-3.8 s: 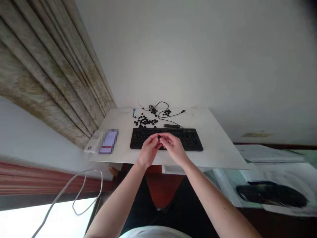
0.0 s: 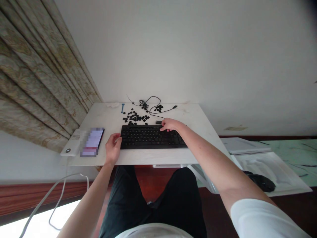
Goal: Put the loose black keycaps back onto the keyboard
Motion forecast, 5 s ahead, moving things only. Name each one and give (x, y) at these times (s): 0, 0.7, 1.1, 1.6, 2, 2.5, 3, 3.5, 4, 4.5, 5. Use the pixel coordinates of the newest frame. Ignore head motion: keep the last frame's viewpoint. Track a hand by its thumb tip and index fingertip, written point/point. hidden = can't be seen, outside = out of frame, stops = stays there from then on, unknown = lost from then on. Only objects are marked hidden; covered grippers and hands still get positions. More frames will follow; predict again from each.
small black keycap: hidden hidden hidden (143, 117) (148, 126) (151, 136) (160, 135) (134, 131) (120, 130) stops
left hand: (121, 138)/(120, 135) (129, 129)/(130, 126) (142, 122)/(142, 119) (144, 117)/(144, 118) (147, 124)/(152, 128) (151, 136)/(154, 139) (143, 138)/(144, 139) (118, 136)/(119, 133) (117, 138)/(120, 133) (119, 138)/(121, 132) (120, 138)/(122, 132)
right hand: (159, 133)/(162, 129) (169, 136)/(167, 137) (171, 136)/(168, 136) (171, 135)/(168, 136) (172, 137)/(168, 135) (152, 141)/(150, 135) (158, 137)/(159, 134) (132, 135)/(134, 133) (120, 131)/(120, 131) (123, 131)/(123, 132) (121, 133)/(123, 130)

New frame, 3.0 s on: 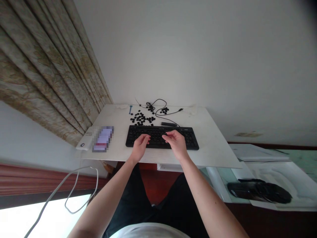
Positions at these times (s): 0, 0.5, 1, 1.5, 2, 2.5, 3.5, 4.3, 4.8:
small black keycap: (165, 134) (140, 130) (128, 129) (130, 130) (130, 130) (128, 128) (126, 131) (133, 126) (132, 127)
left hand: (148, 137)/(150, 138) (126, 135)/(127, 132) (125, 137)/(127, 132) (127, 137)/(129, 132) (127, 136)/(129, 131) (127, 133)/(129, 130) (125, 133)/(127, 132) (125, 133)/(127, 139) (121, 134)/(118, 140)
right hand: (162, 136)/(164, 134) (139, 133)/(140, 132) (128, 130)/(128, 130) (130, 131)/(130, 131) (129, 132)/(130, 130) (127, 130)/(129, 129) (127, 134)/(123, 131) (133, 128)/(133, 126) (130, 129)/(132, 128)

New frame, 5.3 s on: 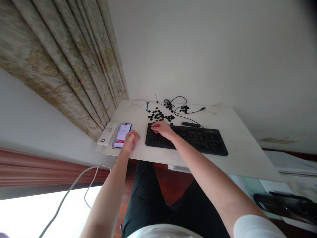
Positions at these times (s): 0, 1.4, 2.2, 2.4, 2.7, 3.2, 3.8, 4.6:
left hand: (134, 133)/(133, 140) (150, 134)/(150, 131) (151, 134)/(150, 129) (152, 135)/(150, 129) (152, 135)/(150, 130) (151, 134)/(150, 129) stops

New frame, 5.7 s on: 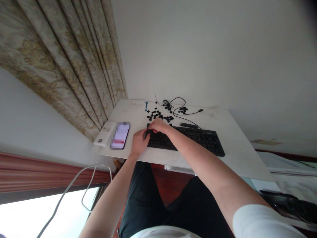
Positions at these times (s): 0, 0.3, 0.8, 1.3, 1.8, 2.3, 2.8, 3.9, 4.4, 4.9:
small black keycap: hidden hidden hidden hidden hidden hidden hidden (186, 134) (185, 132) (161, 127)
left hand: (148, 135)/(149, 131) (148, 135)/(149, 131) (150, 135)/(149, 129) (152, 135)/(150, 129) (157, 118)/(157, 116) (161, 121)/(161, 119) (158, 119)/(162, 117) (186, 136)/(182, 132) (148, 130)/(145, 139) (149, 131)/(150, 134)
right hand: (147, 130)/(149, 129) (147, 130)/(149, 129) (148, 131)/(152, 129) (163, 120)/(166, 124) (200, 138)/(200, 141) (201, 138)/(200, 140) (201, 138)/(199, 140) (189, 140)/(185, 137) (184, 136)/(185, 133) (162, 130)/(160, 129)

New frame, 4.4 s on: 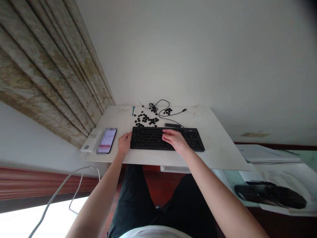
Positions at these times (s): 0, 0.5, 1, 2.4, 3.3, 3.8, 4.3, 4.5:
small black keycap: (163, 132) (144, 129) (144, 130) hidden hidden hidden hidden hidden
left hand: (130, 133)/(128, 142) (132, 133)/(133, 137) (133, 136)/(135, 133) (133, 134)/(134, 133) (134, 123)/(137, 124) (139, 123)/(138, 122) stops
right hand: (162, 135)/(163, 132) (145, 132)/(144, 131) (146, 134)/(144, 131) unknown

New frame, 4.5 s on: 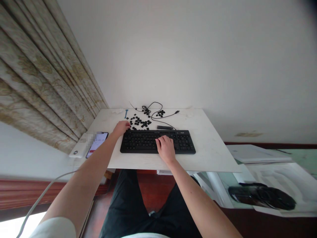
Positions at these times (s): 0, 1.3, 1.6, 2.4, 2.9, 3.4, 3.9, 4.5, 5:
small black keycap: (130, 126) (158, 141) (159, 141) (128, 133) (129, 135) stops
left hand: (130, 127)/(130, 127) (144, 137)/(145, 138) (122, 138)/(124, 138) (125, 140)/(125, 136) (126, 141)/(127, 136) (127, 141)/(128, 137) (124, 138)/(128, 137) stops
right hand: (157, 140)/(157, 142) (156, 143)/(156, 140) (156, 142)/(158, 141) (127, 134)/(129, 133) (129, 136)/(130, 136) (129, 137)/(130, 137) (129, 138)/(131, 135) stops

